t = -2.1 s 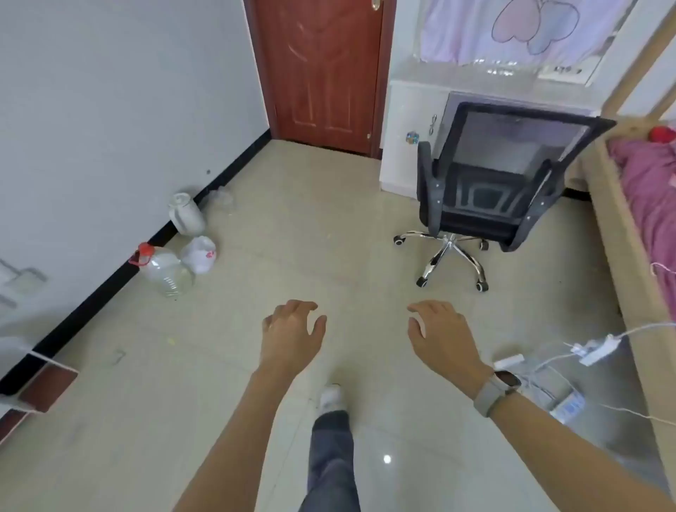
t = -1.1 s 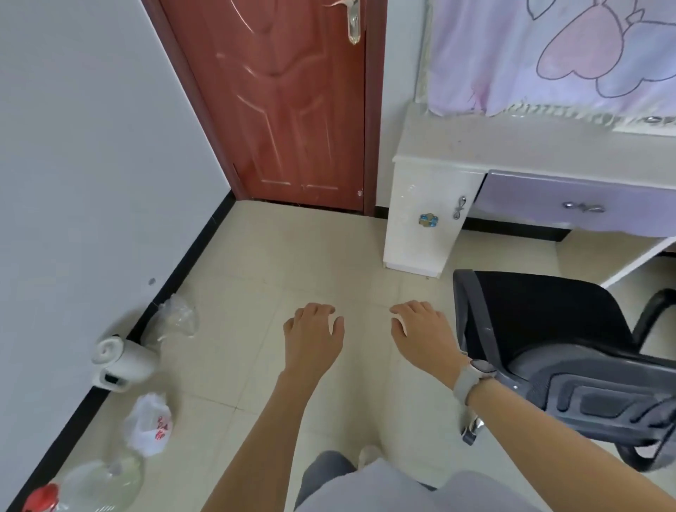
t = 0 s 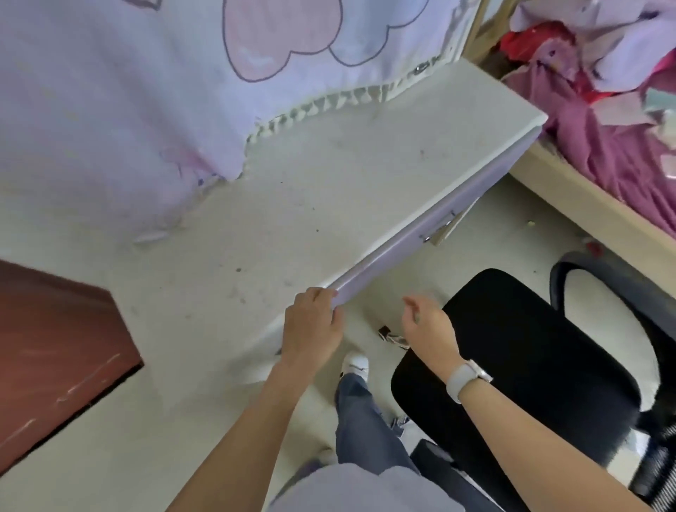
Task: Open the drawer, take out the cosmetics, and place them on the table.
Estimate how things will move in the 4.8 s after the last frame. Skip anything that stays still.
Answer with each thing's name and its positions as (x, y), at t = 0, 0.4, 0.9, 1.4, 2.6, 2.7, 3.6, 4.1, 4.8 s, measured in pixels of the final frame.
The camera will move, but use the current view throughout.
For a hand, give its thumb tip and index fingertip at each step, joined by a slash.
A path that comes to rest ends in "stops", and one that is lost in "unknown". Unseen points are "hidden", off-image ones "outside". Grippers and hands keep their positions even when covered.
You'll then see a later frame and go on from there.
drawer with lilac front: (438, 216) (438, 216) (438, 219) (445, 232) (451, 247) (451, 247) (448, 242) stops
white oval bottle: hidden hidden hidden hidden (402, 282) (402, 282) (401, 299) (398, 280) (268, 202)
pink lip gloss tube: hidden hidden hidden hidden (429, 269) (429, 269) hidden hidden (307, 193)
left hand: (336, 301)/(336, 287) (402, 243)/(404, 221) (402, 234)/(407, 214) (428, 266)/(424, 260) (447, 302)/(438, 296) (447, 302)/(438, 295) (400, 308)/(393, 294) (397, 291)/(389, 275) (267, 203)/(262, 197)
right hand: (409, 306)/(406, 297) (444, 251)/(439, 237) (429, 242)/(433, 241) (451, 266)/(452, 262) (480, 273)/(475, 273) (480, 273)/(474, 274) (426, 271)/(426, 272) (425, 260)/(435, 261) (312, 195)/(316, 195)

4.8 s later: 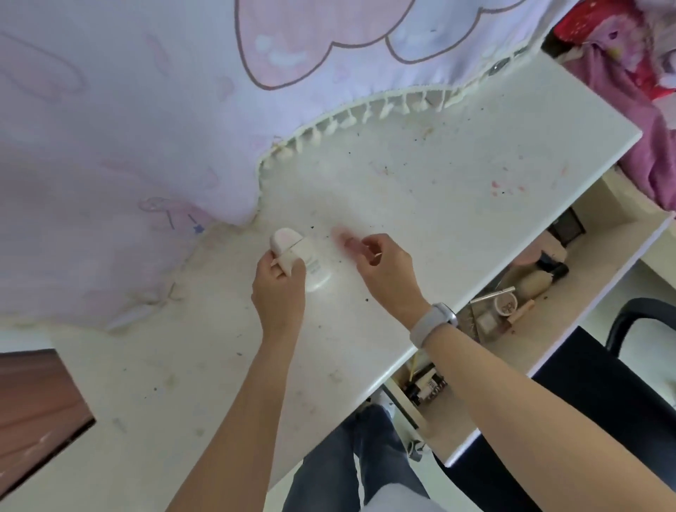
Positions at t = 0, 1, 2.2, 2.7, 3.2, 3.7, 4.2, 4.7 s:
white oval bottle: (300, 260) (298, 234) stops
pink lip gloss tube: (351, 244) (315, 212) stops
brown rectangular foundation bottle: hidden (462, 323) (541, 305) (430, 241) (346, 197) (348, 203) stops
yellow brush and black pencil: (428, 341) (428, 341) (480, 353) (322, 278) (257, 266) (270, 268) (259, 269) (273, 262)
left hand: (300, 262)/(289, 250) (447, 379)/(447, 367) (464, 368)/(458, 372) (328, 316)/(335, 309) (267, 294)/(278, 306) (278, 291)/(260, 278) (259, 299)/(243, 284) (296, 280)/(266, 264)
right hand: (359, 250)/(362, 246) (467, 329)/(480, 322) (530, 312)/(540, 306) (424, 255)/(432, 239) (347, 215)/(361, 193) (365, 236)/(366, 196) (355, 230)/(364, 202) (358, 237)/(360, 202)

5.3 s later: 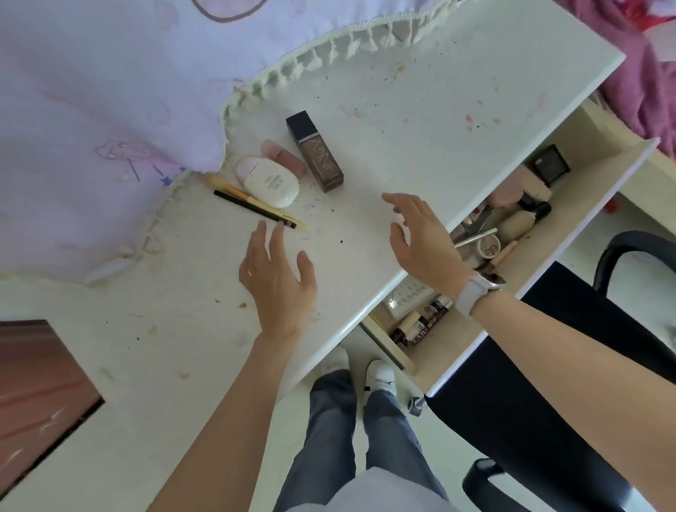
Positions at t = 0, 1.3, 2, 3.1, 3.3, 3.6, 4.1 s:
beige concealer and white stick tube: (410, 328) (432, 326) (397, 308) (216, 238) stops
white stick tube and brown lip pencil: (434, 310) (444, 312) (445, 308) (240, 221) stops
left hand: (298, 252)/(278, 224) (425, 331)/(420, 324) (406, 311)/(406, 310) (209, 242)/(202, 238) (226, 248)/(204, 228) (285, 271)/(271, 247) (449, 314)/(448, 285)
right hand: (393, 222)/(383, 193) (449, 310)/(436, 305) (453, 314)/(443, 309) (246, 219)/(244, 198) (256, 231)/(246, 213) (356, 263)/(339, 250) (499, 269)/(488, 255)

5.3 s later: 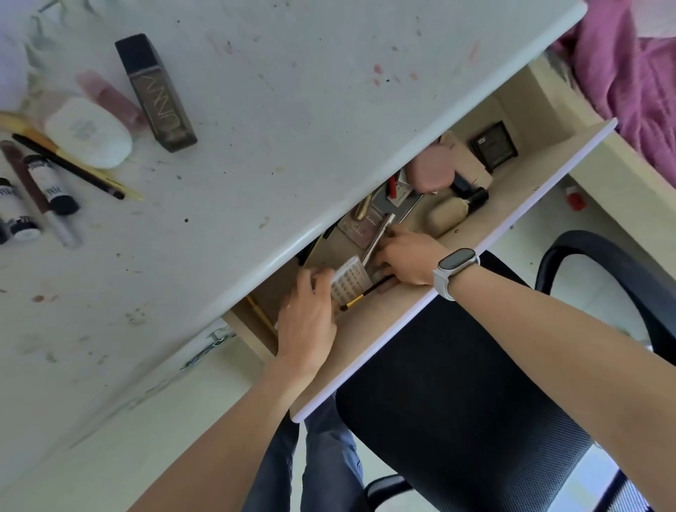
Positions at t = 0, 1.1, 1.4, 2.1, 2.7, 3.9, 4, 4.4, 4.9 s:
clear false eyelash tray: (346, 282) (254, 123) (253, 85) (226, 40) (232, 56) stops
small clear case and round white jar: hidden (363, 104) (341, 71) (310, 36) stops
bunch of makeup pens and thin brush: (374, 264) (374, 264) (374, 264) (374, 264) hidden (394, 273) (388, 279) (381, 275) (188, 246)
beige foundation bottle with black cap: (452, 212) (452, 212) (452, 212) (452, 212) (452, 212) (431, 231) (432, 226) (427, 212) (314, 216)
left hand: (331, 310)/(327, 277) (224, 116)/(183, 82) (235, 87)/(194, 42) (259, 102)/(256, 37) (378, 202)/(389, 180) (380, 288)/(382, 280) (378, 291)/(379, 289) (366, 296)/(387, 287) (223, 269)/(233, 273)
right hand: (382, 264)/(374, 261) (369, 100)/(369, 90) (351, 70)/(348, 64) (328, 38)/(333, 16) (462, 159)/(445, 140) (428, 223)/(423, 216) (432, 222)/(420, 211) (425, 220)/(423, 195) (309, 175)/(300, 195)

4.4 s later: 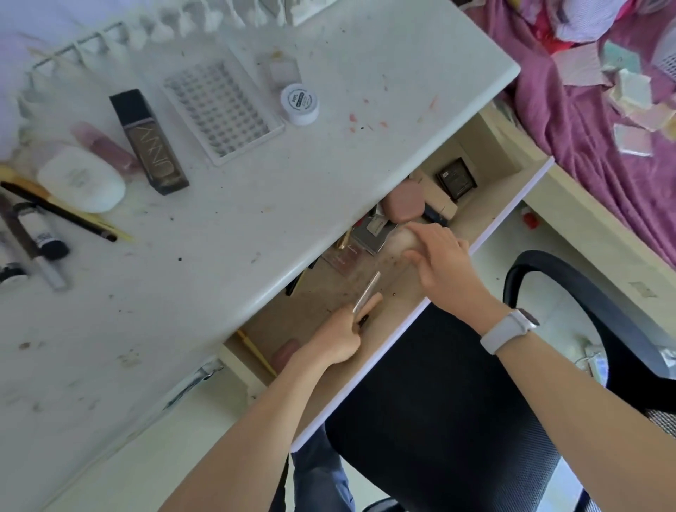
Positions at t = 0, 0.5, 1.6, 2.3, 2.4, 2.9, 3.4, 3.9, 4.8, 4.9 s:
bunch of makeup pens and thin brush: (365, 300) (204, 281) outside outside outside outside outside stops
beige foundation bottle with black cap: (404, 241) (303, 252) outside outside outside outside outside stops
rounded pink compact: (404, 201) (404, 201) (404, 201) (404, 201) (404, 201) (404, 201) (404, 201) (404, 201) (414, 208) (415, 211)
gold mascara tube: (344, 240) (344, 240) (344, 240) (344, 240) (344, 240) (344, 240) (344, 240) (344, 240) (360, 227) (360, 237)
left hand: (352, 320)/(371, 310) (219, 305)/(229, 308) outside outside outside outside (136, 348)/(130, 317) (365, 299)/(370, 270) (357, 252)/(344, 224) (357, 259)/(347, 239)
right hand: (402, 249)/(399, 226) (301, 216)/(291, 233) outside outside outside outside (219, 331)/(207, 321) (428, 273)/(421, 254) (402, 227)/(427, 176) (398, 228)/(426, 182)

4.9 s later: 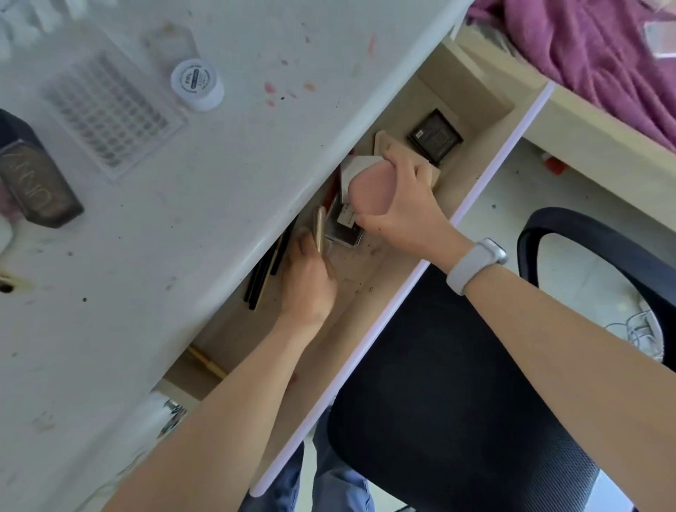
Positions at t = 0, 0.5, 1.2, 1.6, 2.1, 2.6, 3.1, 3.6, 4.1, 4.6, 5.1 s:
rounded pink compact: (373, 188) (279, 233) outside stops
gold mascara tube: (320, 229) (136, 318) outside outside outside (109, 226) (64, 169) stops
pink square blush case: (262, 384) (262, 384) (262, 384) (262, 384) (262, 384) (262, 384) (262, 384) (235, 393) (199, 406) (145, 425) outside
clear eyeshadow palette: (303, 259) (303, 259) (303, 259) (303, 259) (303, 259) (303, 259) (303, 259) (303, 259) (308, 259) (261, 343) outside
left hand: (322, 255)/(310, 233) (146, 327)/(157, 327) outside outside outside (68, 370)/(63, 332) (70, 369)/(60, 332) (274, 375)/(278, 344) (271, 374)/(275, 365) (142, 401)/(134, 387) outside
right hand: (355, 214)/(383, 149) (289, 235)/(298, 179) outside outside outside (143, 249)/(153, 247) (151, 228)/(144, 205) (346, 274)/(342, 256) (324, 261)/(324, 234) (275, 363)/(273, 314) outside

